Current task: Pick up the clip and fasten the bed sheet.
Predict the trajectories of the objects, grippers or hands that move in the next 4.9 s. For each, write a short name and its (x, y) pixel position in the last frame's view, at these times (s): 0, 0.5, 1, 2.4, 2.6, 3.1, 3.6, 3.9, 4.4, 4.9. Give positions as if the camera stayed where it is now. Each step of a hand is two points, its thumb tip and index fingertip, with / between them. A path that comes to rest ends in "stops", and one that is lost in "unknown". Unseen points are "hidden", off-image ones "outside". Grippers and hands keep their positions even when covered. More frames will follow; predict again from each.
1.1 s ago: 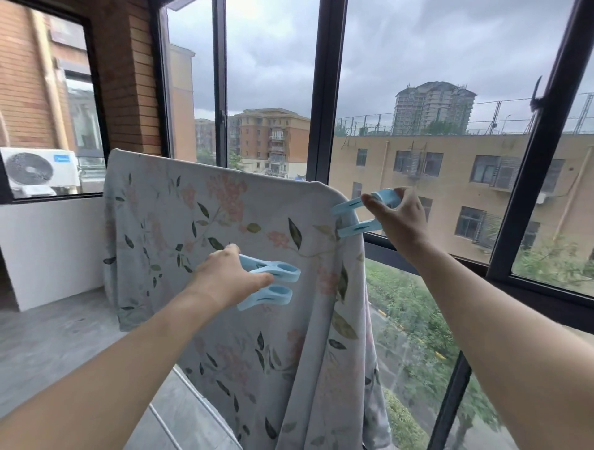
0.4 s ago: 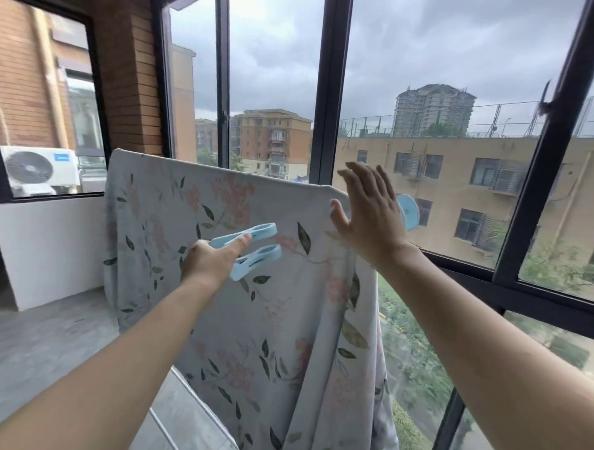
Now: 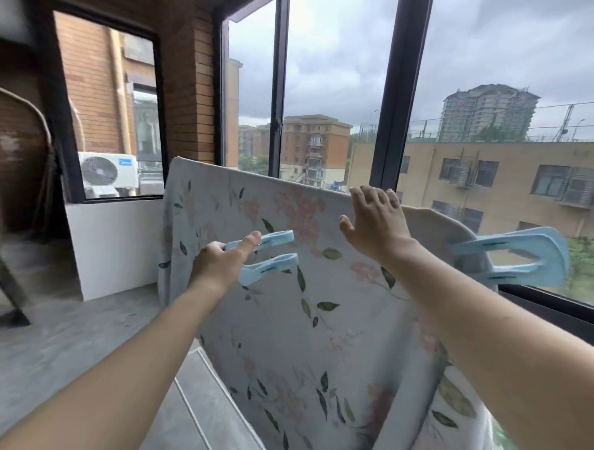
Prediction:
large light blue plastic clip: (259, 257) (199, 214) (173, 203) (122, 164) (124, 167) (134, 165) (148, 158) (156, 155) (162, 155) (170, 161)
left hand: (256, 229)/(239, 258) (200, 191)/(188, 211) (174, 186)/(161, 200) (117, 148)/(113, 163) (118, 152)/(117, 164) (129, 152)/(129, 161) (144, 144)/(146, 152) (154, 141)/(154, 148) (163, 140)/(163, 146) (171, 143)/(172, 150)
right hand: (342, 217)/(355, 189) (274, 194)/(290, 174) (251, 190)/(270, 178) (160, 156)/(172, 152) (159, 159)/(172, 155) (168, 159)/(179, 158) (174, 159)/(181, 161) (179, 155)/(185, 160) stops

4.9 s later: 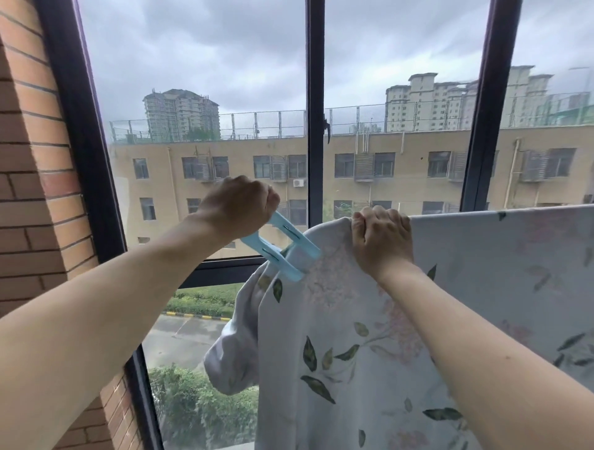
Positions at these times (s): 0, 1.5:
left hand: (272, 180)/(258, 204) (293, 208)/(277, 225)

